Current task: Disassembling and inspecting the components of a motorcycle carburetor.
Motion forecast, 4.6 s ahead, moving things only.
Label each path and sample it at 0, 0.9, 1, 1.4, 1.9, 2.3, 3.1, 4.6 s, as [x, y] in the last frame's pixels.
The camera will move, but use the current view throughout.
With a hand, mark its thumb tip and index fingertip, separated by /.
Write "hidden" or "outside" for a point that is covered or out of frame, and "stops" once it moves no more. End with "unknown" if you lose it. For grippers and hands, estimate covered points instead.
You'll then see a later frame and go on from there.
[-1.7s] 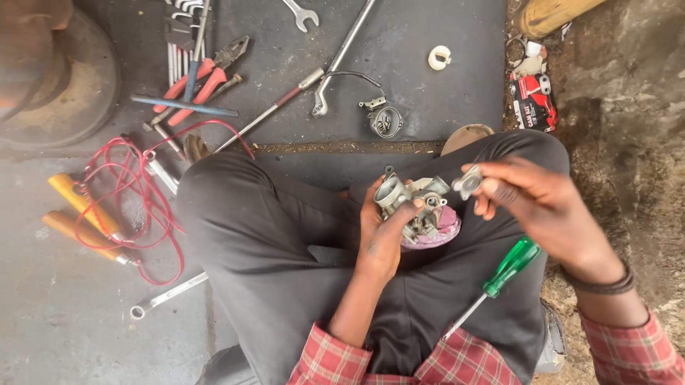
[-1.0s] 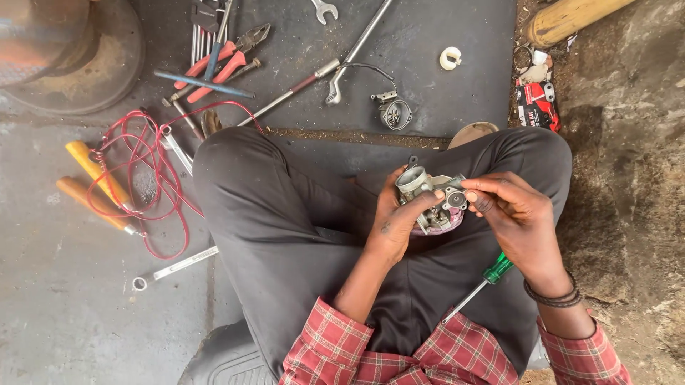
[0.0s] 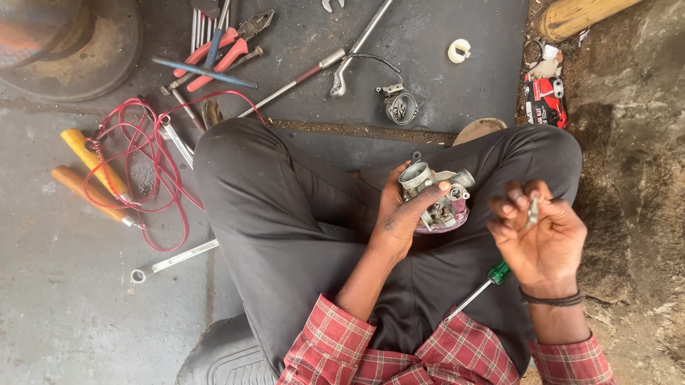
metal carburetor body: [435, 195] [431, 193] [433, 197] [433, 196] [434, 200] [441, 206] [439, 209] [445, 201]
small lobed diaphragm plate: [533, 210] [500, 315] [507, 313] [534, 306] [494, 241] [493, 228] [465, 215] [468, 211]
small oval metal cover with two bolt ears: hidden hidden [478, 336] [468, 319] stops
left hand: [443, 186]/[425, 163] [439, 187]/[421, 163] [442, 190]/[421, 164] [443, 187]/[427, 164] [445, 192]/[423, 168] [451, 200]/[437, 175] [445, 196]/[433, 178] [453, 205]/[437, 158]
right hand: [542, 200]/[538, 202] [527, 324]/[524, 322] [506, 351]/[502, 341] [557, 313]/[543, 282] [510, 250]/[503, 230] [486, 239]/[497, 246] [471, 226]/[477, 228] [480, 221]/[490, 208]

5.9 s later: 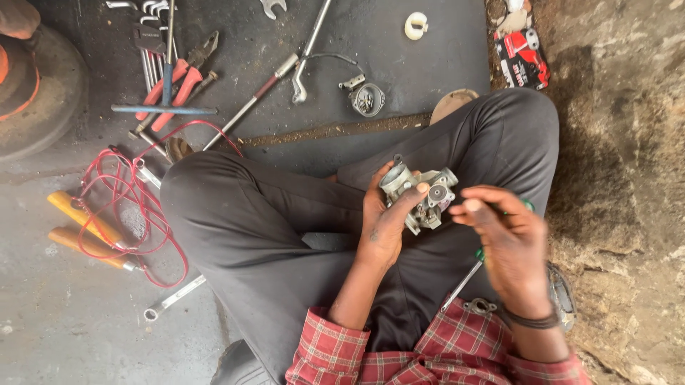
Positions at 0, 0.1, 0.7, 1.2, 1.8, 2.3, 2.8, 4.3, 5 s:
metal carburetor body: [418, 194] [418, 193] [425, 194] [426, 194] [425, 197] [424, 197] [427, 197] [440, 198] [432, 182]
small oval metal cover with two bolt ears: [481, 306] [481, 306] [485, 314] [474, 202] [452, 197] [449, 196] [447, 197] [460, 216] [443, 175]
left hand: [421, 187]/[401, 161] [421, 185]/[401, 159] [430, 187]/[409, 158] [432, 189]/[411, 159] [432, 189]/[416, 162] [427, 187]/[413, 162] [417, 181]/[411, 162] [442, 219]/[422, 147] [433, 171]/[418, 161]
right hand: [474, 207]/[471, 193] [498, 219]/[495, 206] [482, 330]/[476, 295] [472, 222]/[480, 191] [449, 211]/[468, 177] [445, 211]/[458, 182] [442, 211]/[453, 185] [480, 232]/[487, 186] [463, 169]/[450, 152]

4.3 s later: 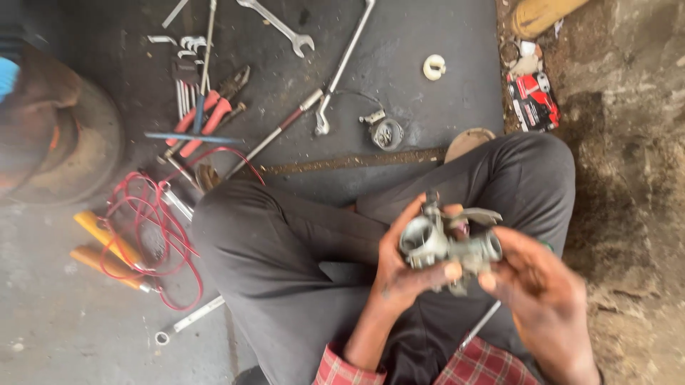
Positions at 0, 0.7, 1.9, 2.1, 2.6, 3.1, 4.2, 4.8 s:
metal carburetor body: [449, 244] [440, 222] [436, 209] [398, 197] [383, 200] [391, 209] [415, 223] [432, 235]
small oval metal cover with two bolt ears: [469, 262] [453, 215] [450, 206] [408, 192] [397, 191] [405, 208] [431, 217] hidden
black switch with metal bracket and wires: [374, 117] [374, 117] [374, 117] [374, 117] [388, 97] [491, 184] [559, 231] [547, 229]
left hand: [452, 269]/[432, 192] [441, 213]/[426, 200] [436, 203]/[416, 185] [393, 189]/[382, 180] [379, 193]/[366, 182] [393, 208]/[367, 186] [417, 226]/[391, 193] [460, 247]/[389, 199]
right hand: [488, 279]/[495, 233] [471, 212]/[458, 194] [489, 208]/[480, 180] [446, 126]/[444, 117] [392, 91]/[384, 94] [504, 195]/[490, 165] [594, 249]/[525, 232] [551, 247]/[531, 225]

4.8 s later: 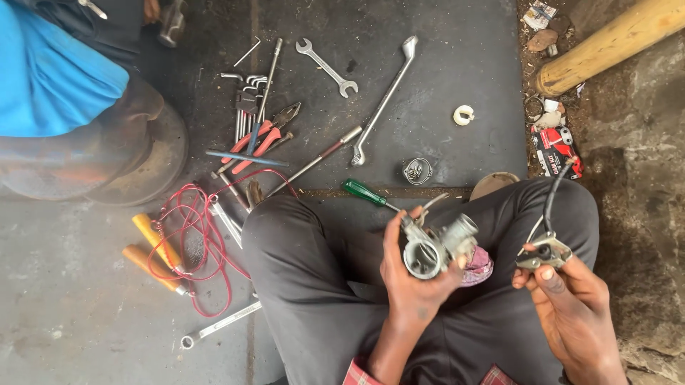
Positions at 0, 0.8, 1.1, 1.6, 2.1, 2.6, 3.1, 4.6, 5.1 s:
metal carburetor body: [437, 245] [402, 254] [403, 240] [427, 240] [431, 237] [437, 234] stops
black switch with metal bracket and wires: [544, 255] [508, 268] [485, 275] [486, 252] [525, 254] [532, 261] [484, 243] [473, 245] [463, 238]
left hand: [461, 258]/[401, 211] [387, 237]/[436, 215] [366, 238]/[424, 199] [431, 235]/[408, 205] [446, 240]/[410, 204] [452, 242]/[412, 204] [456, 240]/[415, 205] [439, 238]/[413, 201] [442, 236]/[411, 196]
right hand: [546, 269]/[529, 249] [511, 285]/[495, 263] [488, 293]/[476, 273] [478, 269]/[498, 250] [521, 268]/[504, 254] [527, 272]/[511, 258] [492, 257]/[494, 235] [467, 268]/[475, 246] [465, 262]/[472, 237]

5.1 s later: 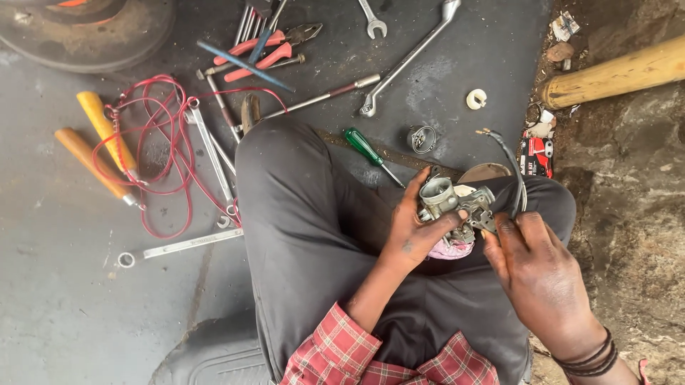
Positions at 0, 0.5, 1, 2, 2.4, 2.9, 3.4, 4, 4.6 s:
metal carburetor body: [455, 207] [455, 206] [457, 205] [459, 206] [459, 206] [451, 209] [453, 220] [472, 199] [466, 194]
black switch with metal bracket and wires: [485, 221] [483, 223] [486, 224] [502, 224] [514, 221] [562, 257] [558, 257] [540, 275] [508, 238]
left hand: [462, 215]/[433, 169] [464, 213]/[431, 167] [465, 209]/[433, 166] [466, 212]/[436, 172] [466, 213]/[431, 172] [460, 215]/[429, 174] [464, 223]/[432, 180] [465, 211]/[471, 190] [466, 207]/[459, 195]
right hand: [485, 243]/[499, 222] [484, 246]/[501, 225] [484, 243]/[500, 225] [504, 244]/[517, 222] [515, 244]/[524, 226] [561, 267]/[538, 256] [568, 270]/[544, 259] [555, 286]/[534, 272] [519, 248]/[508, 246]

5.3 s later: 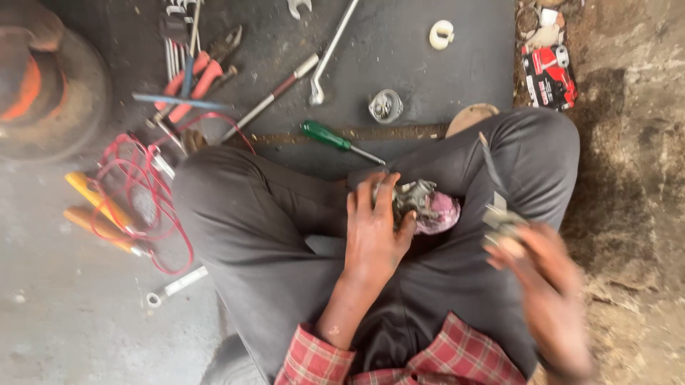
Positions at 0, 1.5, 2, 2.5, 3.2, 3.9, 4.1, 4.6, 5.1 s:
metal carburetor body: [407, 199] [403, 181] [378, 170] [375, 157] [361, 150] [354, 152] [357, 149] [356, 147] [359, 155]
small lobed diaphragm plate: hidden hidden [461, 167] [430, 93] [430, 98] [430, 98] [430, 98] [430, 98] hidden
black switch with metal bracket and wires: [501, 221] [491, 337] [491, 337] [491, 337] [491, 337] [448, 80] [442, 73] [421, 50] [421, 50]
round metal float bowl: [385, 106] [385, 106] [385, 106] [385, 106] [385, 106] [385, 106] [385, 106] [393, 110] [412, 84]
left hand: [410, 217]/[394, 178] [397, 149]/[386, 171] [355, 134]/[369, 154] [357, 131]/[360, 153] [324, 135]/[342, 143] [322, 137]/[340, 149] [329, 137]/[341, 158] [330, 136]/[342, 154] [337, 141]/[344, 161]
right hand: [507, 259]/[506, 241] [440, 232]/[436, 210] [460, 180]/[458, 174] [435, 104]/[431, 84] [478, 304]/[483, 268] [459, 70]/[441, 56] [445, 78]/[435, 68] [385, 133]/[373, 94] [413, 57]/[400, 63]

